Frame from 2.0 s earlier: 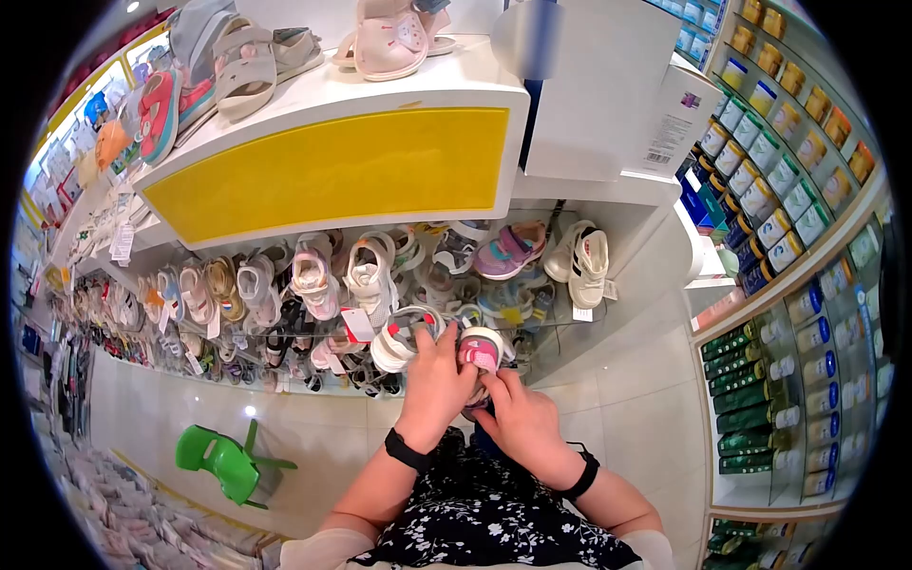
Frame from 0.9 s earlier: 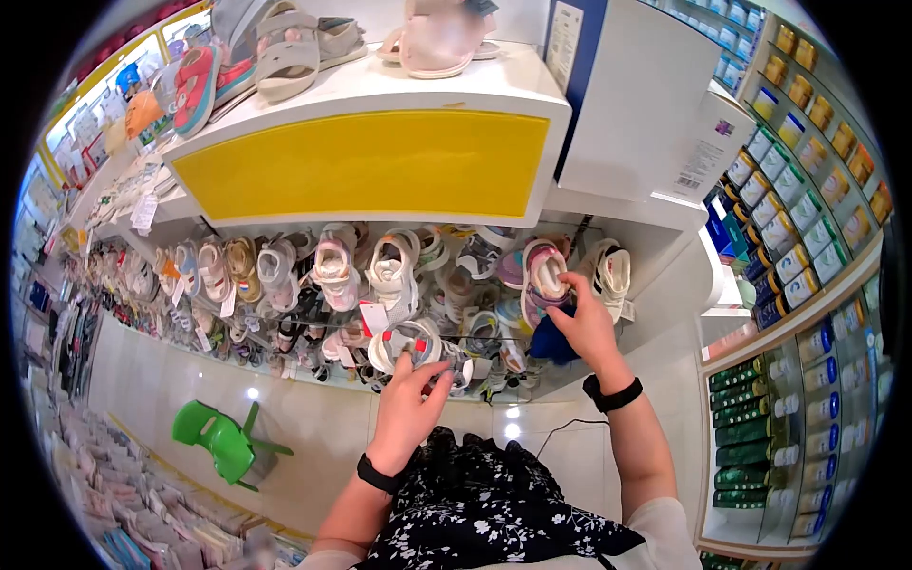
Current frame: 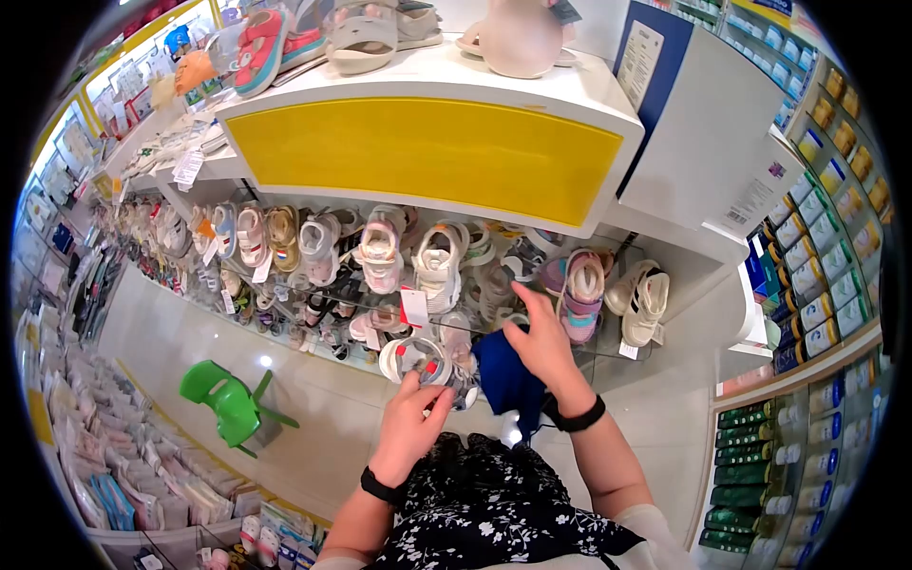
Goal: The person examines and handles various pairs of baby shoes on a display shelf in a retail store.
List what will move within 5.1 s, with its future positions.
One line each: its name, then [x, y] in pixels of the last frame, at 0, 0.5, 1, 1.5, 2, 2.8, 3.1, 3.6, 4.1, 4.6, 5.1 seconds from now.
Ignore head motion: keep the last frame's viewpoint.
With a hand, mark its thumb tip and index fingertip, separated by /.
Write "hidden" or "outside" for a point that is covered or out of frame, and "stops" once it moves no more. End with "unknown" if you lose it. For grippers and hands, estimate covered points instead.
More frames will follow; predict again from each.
gray and white sandal with red tab: [418, 363] [380, 370] [395, 359] [483, 332] [564, 338] [582, 353] [565, 342] [550, 340] [521, 257] stops
gray and white sandal with red tab: [530, 255] [520, 254] [507, 252] [508, 258] [521, 255] [525, 257] [521, 273] [494, 275] [434, 297] [456, 279] [542, 286]
dark blue cloth: [509, 378] [508, 326] [502, 328] [511, 433] [562, 397] [579, 406] [565, 412] [550, 399] [515, 334] [537, 364] [584, 386]
left hand: [450, 396]/[449, 390] [422, 406]/[420, 400] [431, 401]/[428, 395] [504, 388]/[493, 377] [525, 290]/[512, 256] [528, 278]/[504, 240] [523, 311]/[490, 270] [486, 313]/[451, 273] [428, 348]/[392, 300] [461, 324]/[418, 280] [541, 332]/[512, 290]
right hand: [508, 325]/[519, 287] [503, 278]/[526, 249] [504, 276]/[522, 264] [502, 393]/[507, 346] [570, 375]/[584, 361] [587, 387]/[597, 374] [577, 370]/[587, 360] [560, 369]/[571, 359] [525, 270]/[538, 269] [544, 313]/[557, 295] [595, 348]/[611, 321]

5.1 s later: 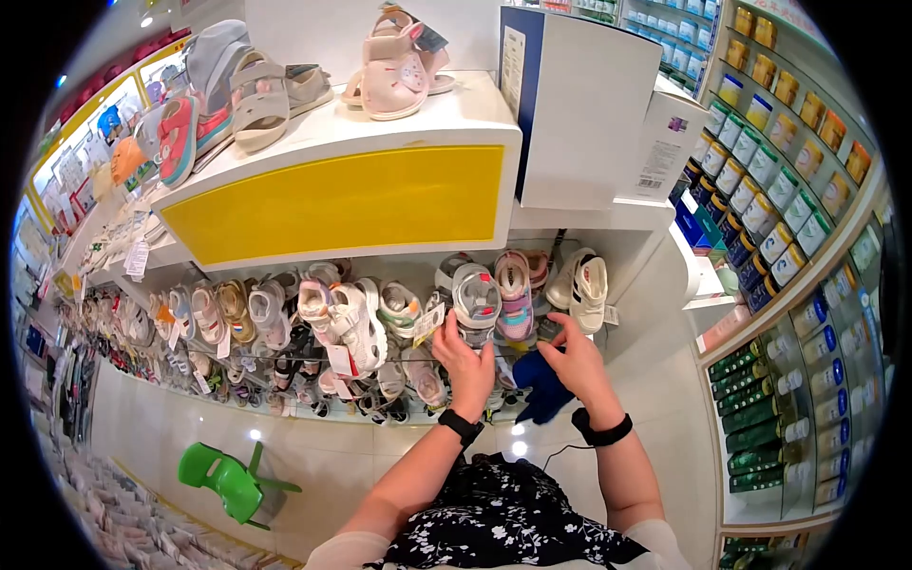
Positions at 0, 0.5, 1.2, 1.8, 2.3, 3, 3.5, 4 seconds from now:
pink and purple sneaker: [513, 292] [514, 279] [547, 355] [528, 351] [528, 349] [450, 421] [479, 413] [573, 350]
pink and purple sneaker: [536, 268] [536, 268] [536, 268] [536, 268] [536, 268] [516, 291] stops
gray and white sandal with red tab: [475, 302] [475, 300] [497, 308] [500, 297] [495, 304] [409, 370] [446, 356] [542, 296]
dark blue cloth: [542, 385] [529, 361] [578, 410] [558, 391] [576, 385] [540, 352] [541, 333] [582, 433]
left hand: [488, 345]/[449, 314] [491, 338]/[457, 320] [550, 379]/[524, 345] [527, 356]/[503, 338] [528, 356]/[502, 339] [445, 433]/[427, 409] [470, 428]/[457, 396] [572, 361]/[554, 330]
right hand: [542, 347]/[553, 318] [520, 309]/[525, 282] [566, 396]/[567, 378] [564, 356]/[561, 350] [562, 332]/[564, 301] [531, 286]/[530, 280] [542, 284]/[545, 271] [603, 389]/[602, 378]

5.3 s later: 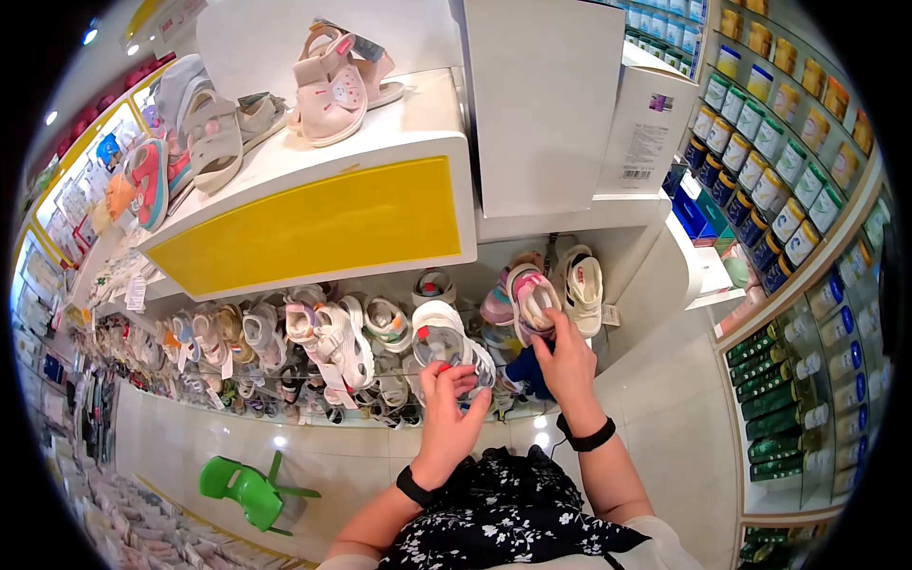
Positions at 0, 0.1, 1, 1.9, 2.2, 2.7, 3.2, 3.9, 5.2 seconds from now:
gray and white sandal with red tab: [433, 289] [433, 289] [433, 289] [447, 290] [468, 289] [457, 295] hidden hidden hidden
gray and white sandal with red tab: [447, 346] [448, 351] [506, 369] [543, 408] [537, 404] [496, 345] [458, 312] [457, 300] [456, 309]
dark blue cloth: [527, 372] [527, 369] [508, 448] [555, 454] [550, 449] [522, 416] [482, 372] [490, 387] [598, 370]
left hand: [485, 392]/[468, 369] [483, 395]/[466, 372] [501, 420]/[504, 408] [456, 329]/[459, 283] [460, 327]/[461, 275] [428, 332]/[421, 296] [441, 396]/[441, 377] [445, 368]/[439, 355] [468, 391]/[451, 365]
right hand: [536, 340]/[549, 315] [534, 336]/[548, 311] [505, 415]/[510, 387] [554, 436]/[565, 423] [548, 433]/[559, 419] [509, 384]/[517, 369] [477, 334]/[477, 319] [475, 335]/[473, 323] [609, 313]/[608, 303]

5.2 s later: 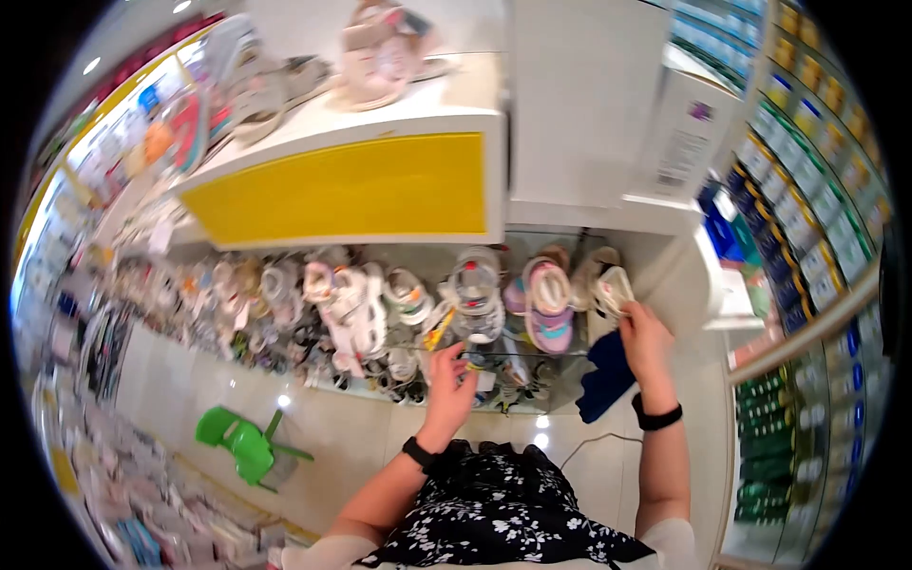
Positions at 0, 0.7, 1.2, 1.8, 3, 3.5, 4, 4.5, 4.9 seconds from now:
dark blue cloth: [606, 375] hidden hidden [368, 424] [430, 322] [380, 361] [475, 448] [496, 434] [501, 435]
white sandal with orange tab: [358, 308] hidden hidden [271, 381] [289, 399] [359, 350] [404, 282] stops
white sandal with green trim: [408, 295] [408, 295] [408, 295] [408, 295] [418, 272] [423, 261] stops

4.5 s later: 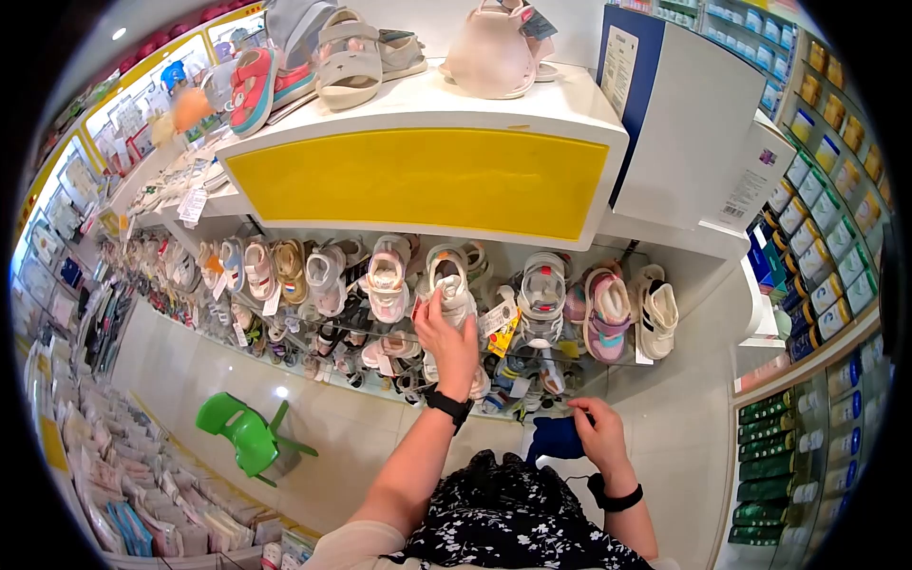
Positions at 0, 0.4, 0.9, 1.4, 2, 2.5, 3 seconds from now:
dark blue cloth: [554, 439] [559, 440] [528, 378] [538, 393] [401, 450] [287, 423] [309, 405]
left hand: [470, 320]/[435, 295] [467, 353]/[437, 336] [466, 358]/[442, 337] [465, 400]/[460, 389] [388, 441]/[386, 427] [279, 418]/[283, 413] [228, 417]/[224, 413]
right hand: [578, 411]/[573, 404] [576, 398]/[573, 385] [554, 346]/[564, 305] [576, 350]/[583, 327] [400, 437]/[399, 416] [304, 436]/[302, 407] [308, 408]/[317, 390]

